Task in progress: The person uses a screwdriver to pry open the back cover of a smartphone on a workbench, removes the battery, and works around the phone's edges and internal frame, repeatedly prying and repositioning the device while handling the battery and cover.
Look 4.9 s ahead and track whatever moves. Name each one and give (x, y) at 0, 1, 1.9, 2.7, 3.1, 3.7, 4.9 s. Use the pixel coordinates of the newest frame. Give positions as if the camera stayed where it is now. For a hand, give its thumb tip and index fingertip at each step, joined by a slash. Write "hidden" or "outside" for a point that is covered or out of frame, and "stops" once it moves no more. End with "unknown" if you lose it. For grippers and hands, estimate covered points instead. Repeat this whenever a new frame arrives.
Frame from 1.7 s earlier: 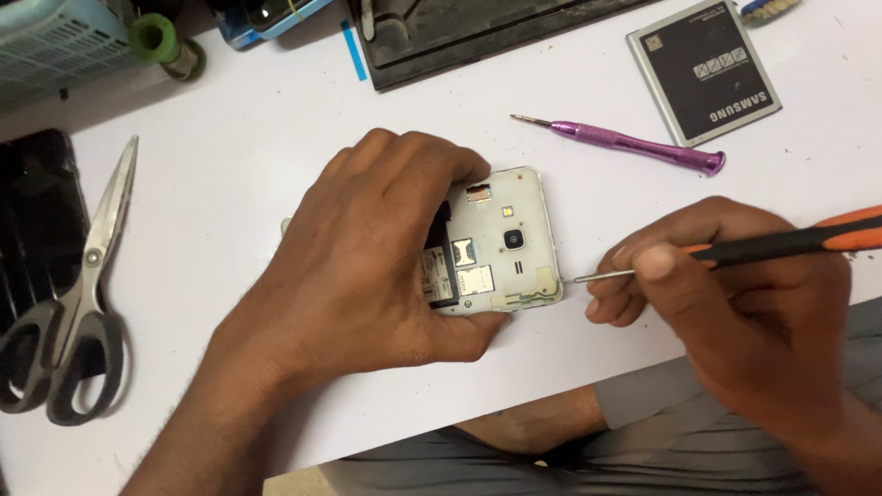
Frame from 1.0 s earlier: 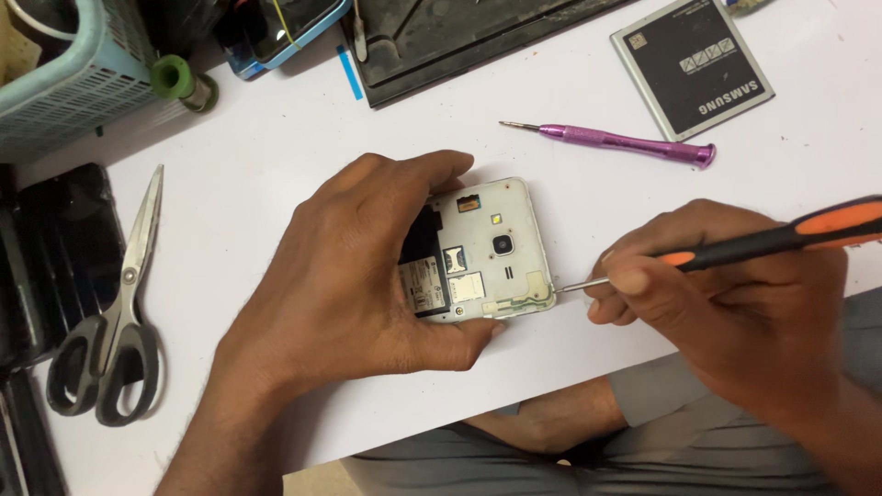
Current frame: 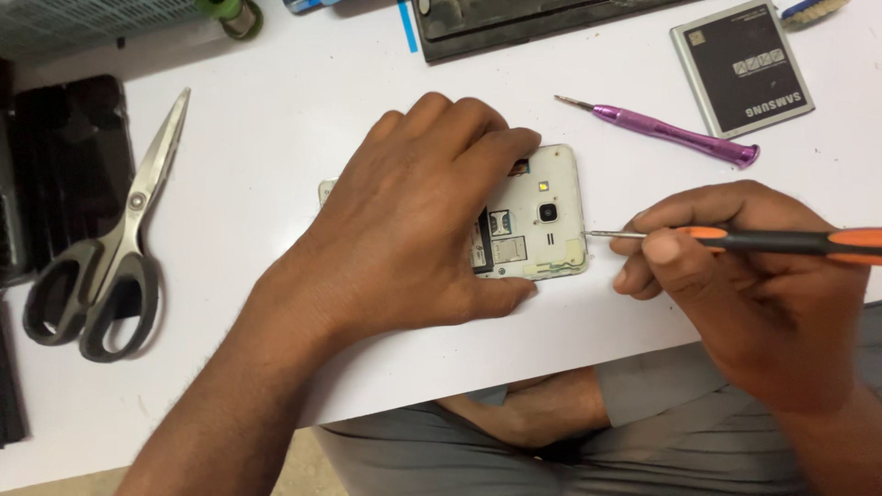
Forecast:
white smartphone with back cover off: (513, 220) (517, 219) (511, 210) (513, 204) (514, 202) (516, 193) (523, 195)
orange and black screwdriver: (772, 241) (745, 292) (729, 319) (749, 322) (749, 326) (720, 330) (699, 310)
left hand: (515, 299)/(523, 144) (508, 286)/(539, 144) (518, 282)/(509, 138) (526, 267)/(486, 154) (543, 259)/(465, 187) (522, 268)/(492, 118) (516, 256)/(487, 129)
right hand: (663, 236)/(653, 224) (635, 260)/(634, 244) (620, 289)/(619, 269) (645, 284)/(652, 260) (656, 288)/(664, 262) (621, 279)/(616, 254) (604, 281)/(589, 256)

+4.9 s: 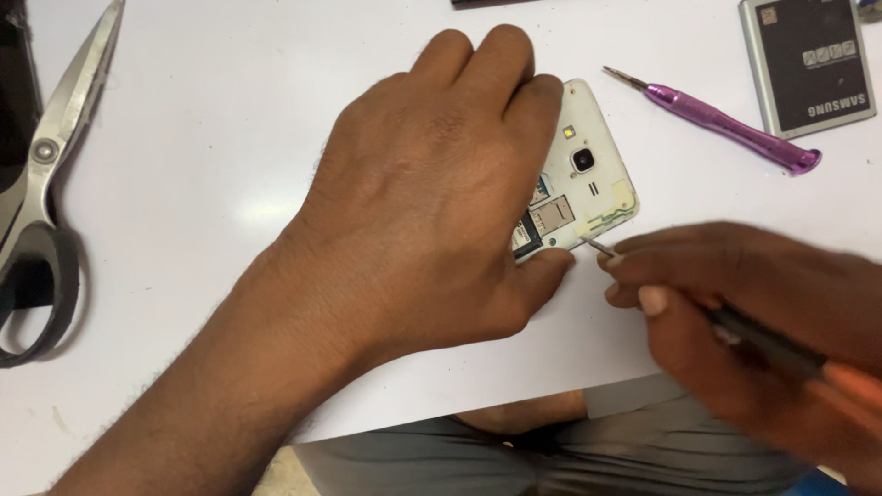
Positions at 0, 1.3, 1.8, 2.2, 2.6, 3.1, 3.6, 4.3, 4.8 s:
white smartphone with back cover off: (558, 185) (559, 194) (562, 195) (562, 191) (568, 224) (542, 194) (554, 211) (578, 201) (555, 202)
orange and black screwdriver: (758, 338) (768, 341) (784, 277) (700, 392) (724, 374) (835, 238) (866, 275) outside (861, 317)
left hand: (539, 255)/(525, 99) (544, 274)/(527, 105) (540, 260)/(525, 122) (545, 259)/(527, 117) (551, 290)/(555, 125) (530, 290)/(526, 101) (557, 275)/(586, 88) (606, 271)/(632, 66) (554, 277)/(599, 87)
right hand: (644, 294)/(624, 261) (671, 286)/(651, 267) (679, 259)/(647, 265) (622, 301)/(615, 294) (646, 286)/(644, 269) (735, 211)/(719, 202) (754, 248)/(735, 228) (769, 295)/(756, 274) (744, 286)/(731, 268)

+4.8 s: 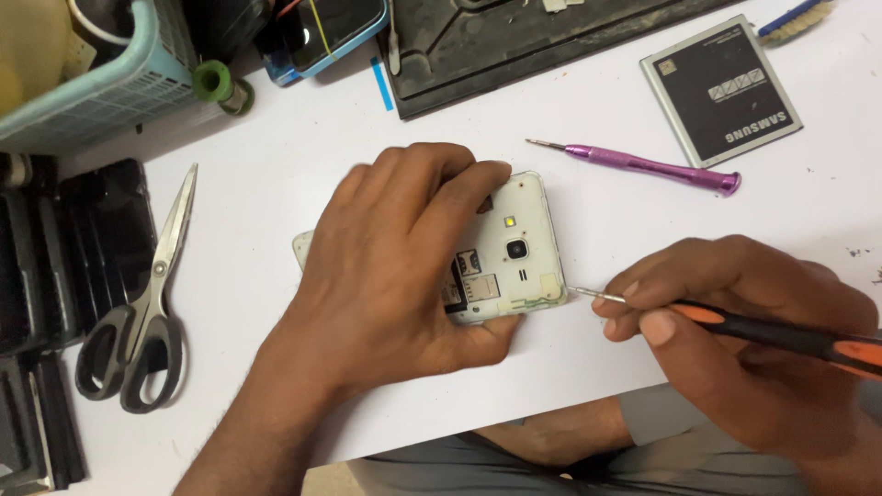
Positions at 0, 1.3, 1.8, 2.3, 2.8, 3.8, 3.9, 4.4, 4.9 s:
white smartphone with back cover off: (484, 259) (487, 253) (493, 256) (483, 255) (476, 258) (477, 255) (477, 255) (471, 247) (465, 224)
orange and black screwdriver: (755, 329) (604, 409) (738, 261) (715, 256) (570, 167) (542, 181) (548, 176) (735, 170) (734, 199)
left hand: (501, 317)/(493, 173) (522, 315)/(484, 182) (524, 317)/(494, 190) (520, 346)/(479, 178) (492, 345)/(457, 178) (482, 340)/(454, 191) (484, 344)/(455, 189) (479, 307)/(446, 189) (483, 285)/(441, 162)
right hand: (655, 310)/(644, 295) (549, 337)/(561, 317) (645, 250)/(638, 272) (622, 240)/(603, 204) (582, 235)/(637, 252) (594, 241)/(612, 225) (604, 230)/(620, 216) (840, 166)/(805, 158) (780, 151)/(758, 130)

